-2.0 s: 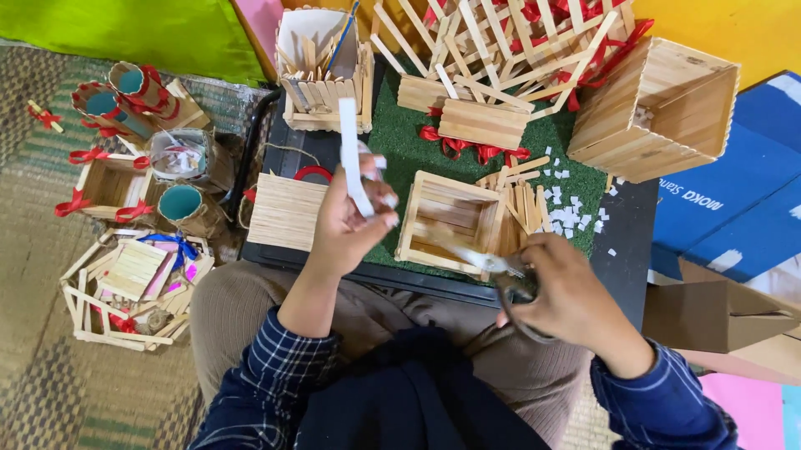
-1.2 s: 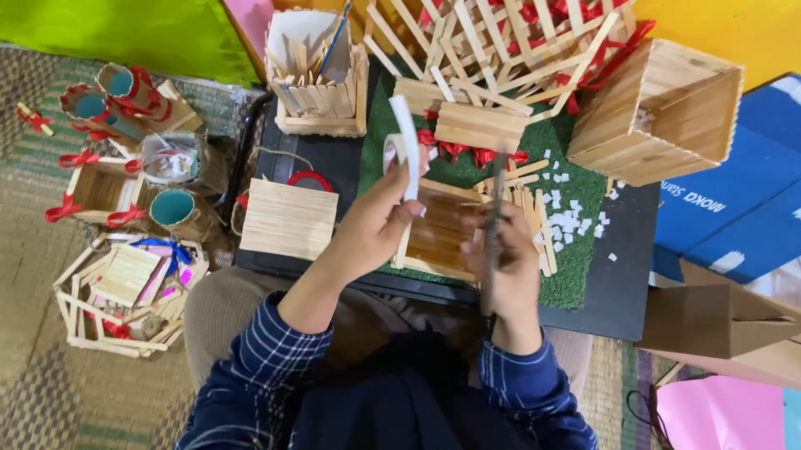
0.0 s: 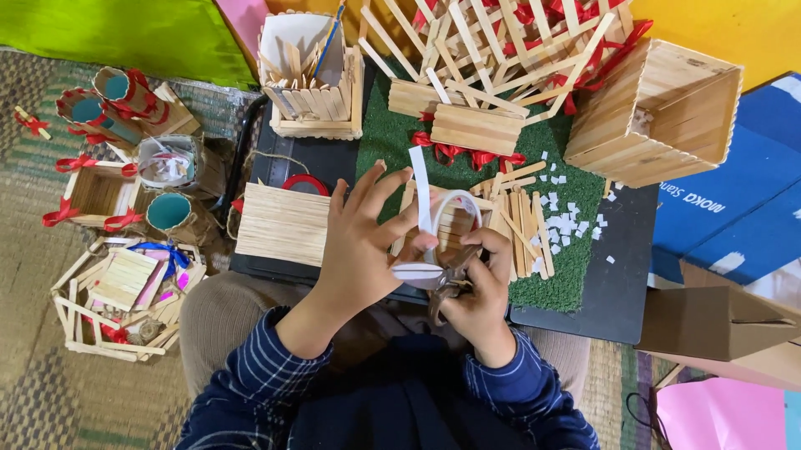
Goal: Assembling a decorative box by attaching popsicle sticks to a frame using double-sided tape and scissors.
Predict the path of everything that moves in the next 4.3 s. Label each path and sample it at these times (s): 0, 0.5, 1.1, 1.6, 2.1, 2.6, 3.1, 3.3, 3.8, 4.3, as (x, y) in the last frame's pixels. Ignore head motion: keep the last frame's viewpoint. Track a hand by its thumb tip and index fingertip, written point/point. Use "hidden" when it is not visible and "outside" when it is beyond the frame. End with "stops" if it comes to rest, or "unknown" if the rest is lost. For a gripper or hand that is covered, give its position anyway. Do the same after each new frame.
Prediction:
metal scissors with brown handles: (448, 278) (450, 282) (485, 247) (487, 250) (483, 251) (512, 227) (479, 242) (475, 247) (461, 255) (499, 237)
roll of white double-sided tape: (453, 225) (460, 216) (403, 163) (407, 169) (416, 177) (386, 172) (389, 186) (389, 186) (389, 186) (392, 191)
left hand: (440, 236)/(436, 193) (443, 259)/(426, 229) (398, 201)/(392, 200) (399, 210)/(394, 200) (405, 212)/(400, 210) (399, 193)/(388, 199) (339, 188)/(377, 135) (378, 201)/(415, 176) (408, 218)/(414, 217) (404, 222)/(390, 207)
right hand: (423, 271)/(442, 261) (431, 268)/(446, 261) (455, 268)/(490, 248) (460, 301)/(487, 252) (454, 302)/(486, 261) (474, 260)/(516, 243) (457, 277)/(497, 253) (453, 274)/(496, 257) (463, 273)/(481, 258) (473, 261)/(514, 252)

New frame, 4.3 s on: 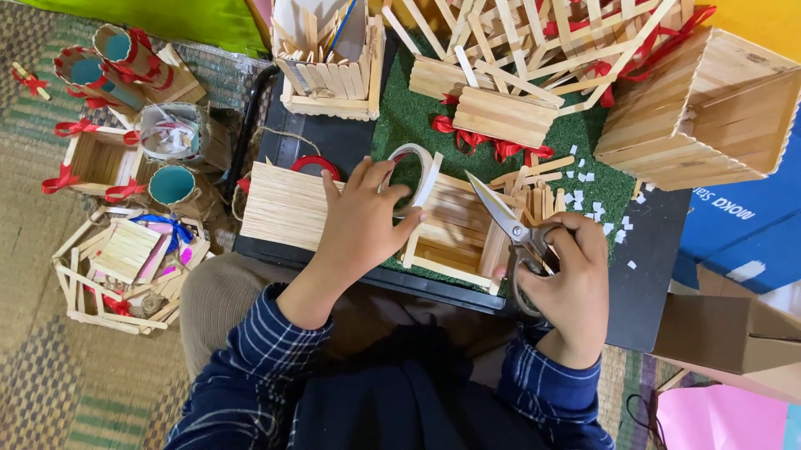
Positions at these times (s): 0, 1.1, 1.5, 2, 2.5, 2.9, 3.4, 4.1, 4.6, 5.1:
metal scissors with brown handles: (522, 235) (507, 252) (506, 252) (506, 234) (512, 260) (517, 264) (557, 234) (502, 252) (481, 257) (468, 269)
roll of white double-sided tape: (408, 179) (440, 176) (440, 175) (420, 167) (428, 181) (425, 187) (409, 178) stops
left hand: (419, 213)/(405, 195) (422, 216)/(422, 209) (423, 214)/(423, 210) (416, 194)/(413, 197) (421, 211)/(416, 215) (423, 212)/(416, 215) (412, 199)/(401, 208) (368, 186)/(393, 125) (426, 210)/(457, 196) (421, 229)/(443, 237)
right hand: (492, 259)/(538, 252) (483, 324)/(495, 248) (478, 316)/(507, 262) (473, 289)/(513, 252) (513, 337)/(493, 257) (527, 336)/(501, 270) (538, 289)/(534, 244) (470, 305)/(516, 262) (470, 282)/(503, 264) (450, 319)/(485, 276)

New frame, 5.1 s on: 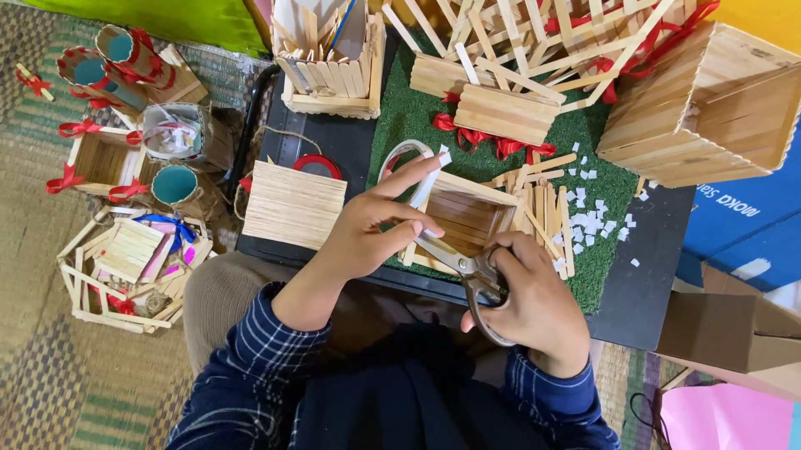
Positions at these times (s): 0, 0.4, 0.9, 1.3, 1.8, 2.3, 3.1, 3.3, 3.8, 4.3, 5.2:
metal scissors with brown handles: (471, 267) (461, 279) (466, 296) (470, 306) (478, 307) (471, 287) (522, 222) (548, 219) (565, 226) (530, 243) (518, 246)
roll of white double-sided tape: (408, 175) (408, 175) (408, 175) (408, 175) (408, 175) (408, 175) (408, 175) (408, 175) (395, 141) (441, 150) (450, 170)
left hand: (423, 227)/(445, 235) (419, 246)/(434, 261) (421, 278)/(432, 294) (414, 293)/(436, 303) (426, 292)/(441, 301) (420, 265)/(440, 268) (397, 190)/(390, 114) (394, 219)/(407, 144) (405, 180)/(403, 168) (410, 188)/(430, 159) (421, 206)/(446, 175)
right hand: (452, 317)/(487, 274) (447, 342)/(482, 281) (457, 373)/(485, 296) (468, 382)/(486, 306) (488, 383)/(492, 310) (467, 359)/(482, 283) (470, 267)/(532, 232) (485, 259)/(556, 234) (496, 268)/(557, 234) (495, 306)/(521, 242) (496, 315)/(503, 256)

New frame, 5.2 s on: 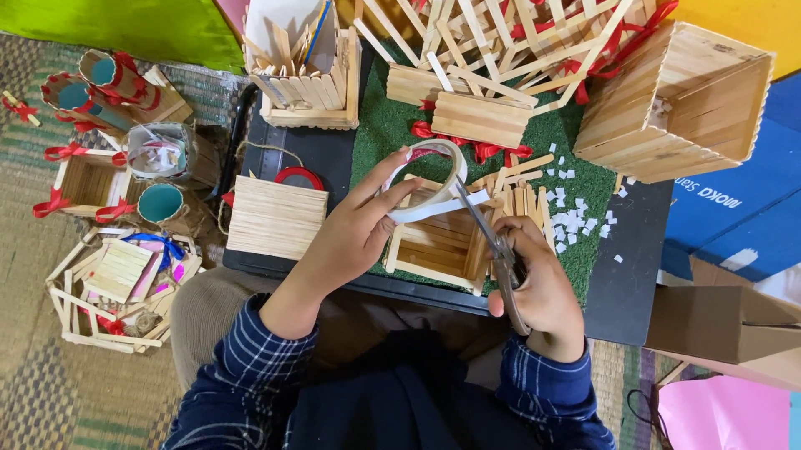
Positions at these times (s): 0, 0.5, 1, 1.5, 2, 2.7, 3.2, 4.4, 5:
metal scissors with brown handles: (499, 250) (543, 230) (467, 247) (457, 252) (454, 264) (502, 232) (499, 237) (525, 226) (471, 242)
roll of white double-sided tape: (425, 179) (401, 161) (397, 178) (397, 178) (397, 178) (394, 165) (420, 179) (405, 156) (408, 173)
left hand: (402, 215)/(425, 183) (389, 194)/(398, 159) (328, 172)/(377, 124) (407, 218)/(394, 145) (401, 227)/(404, 176) (398, 184)/(387, 179) (405, 219)/(395, 196) (402, 186)/(393, 162) (334, 180)/(365, 120)
right hand: (480, 319)/(487, 261) (516, 283)/(518, 238) (442, 294)/(483, 257) (439, 290)/(477, 259) (439, 304)/(476, 267) (472, 264)/(518, 245) (477, 302)/(484, 235) (499, 284)/(507, 237) (446, 288)/(488, 254)

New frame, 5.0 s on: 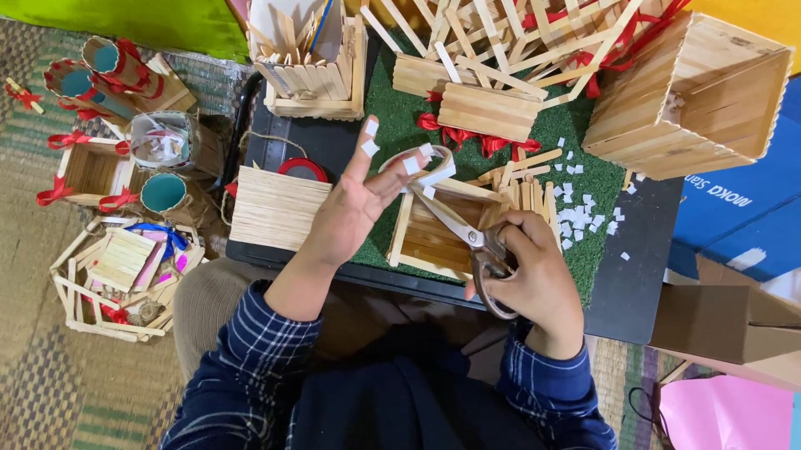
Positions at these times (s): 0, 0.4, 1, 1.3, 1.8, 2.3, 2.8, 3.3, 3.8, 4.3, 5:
metal scissors with brown handles: (478, 241) (475, 246) (460, 254) (464, 264) (517, 235) (505, 235) (498, 240) (527, 226) (473, 247) (461, 250) (506, 233)
left hand: (342, 175)/(374, 114) (363, 181)/(371, 116) (402, 217)/(371, 126) (363, 175)/(358, 127) (386, 166)/(384, 167) (383, 184)/(394, 175) (391, 189)/(402, 185) (396, 172)/(391, 140) (372, 184)/(339, 101) (407, 203)/(383, 116) (390, 173)/(396, 168)
right hand: (452, 287)/(495, 254) (452, 289)/(496, 254) (458, 289)/(480, 260) (466, 298)/(483, 266) (471, 282)/(524, 248) (469, 302)/(502, 233) (468, 302)/(500, 253) (488, 275)/(523, 241) (464, 285)/(495, 255) (464, 288)/(482, 255) (481, 259)/(520, 245)

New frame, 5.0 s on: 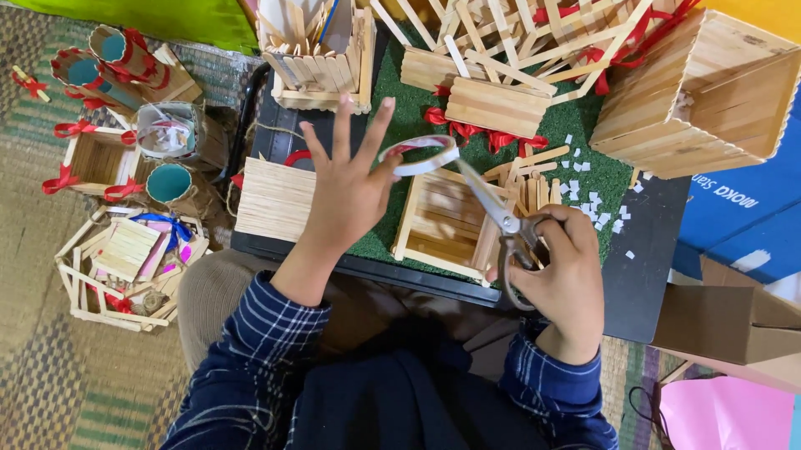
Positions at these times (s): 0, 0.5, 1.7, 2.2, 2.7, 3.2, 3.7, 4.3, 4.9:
metal scissors with brown handles: (512, 228) (519, 224) (529, 216) (471, 245) (455, 250) (482, 238) (509, 219) (503, 230) (504, 234)
roll of white double-sided tape: (419, 155) (429, 152) (407, 146) (405, 144) (405, 144) (405, 144) (392, 140) (398, 125) (432, 157)
left hand: (395, 166)/(402, 161) (395, 179)/(400, 165) (395, 166)/(404, 140) (348, 162)/(418, 139) (405, 199)/(440, 188) (386, 177)/(396, 153) (391, 181)/(392, 165) (395, 148)/(381, 143) (412, 177)/(402, 175)
right hand: (487, 254)/(526, 240) (476, 287)/(516, 227) (485, 269)/(527, 235) (450, 284)/(493, 255) (442, 293)/(480, 251) (454, 295)/(497, 246) (465, 275)/(522, 231) (469, 295)/(513, 240) (466, 311)/(502, 237)

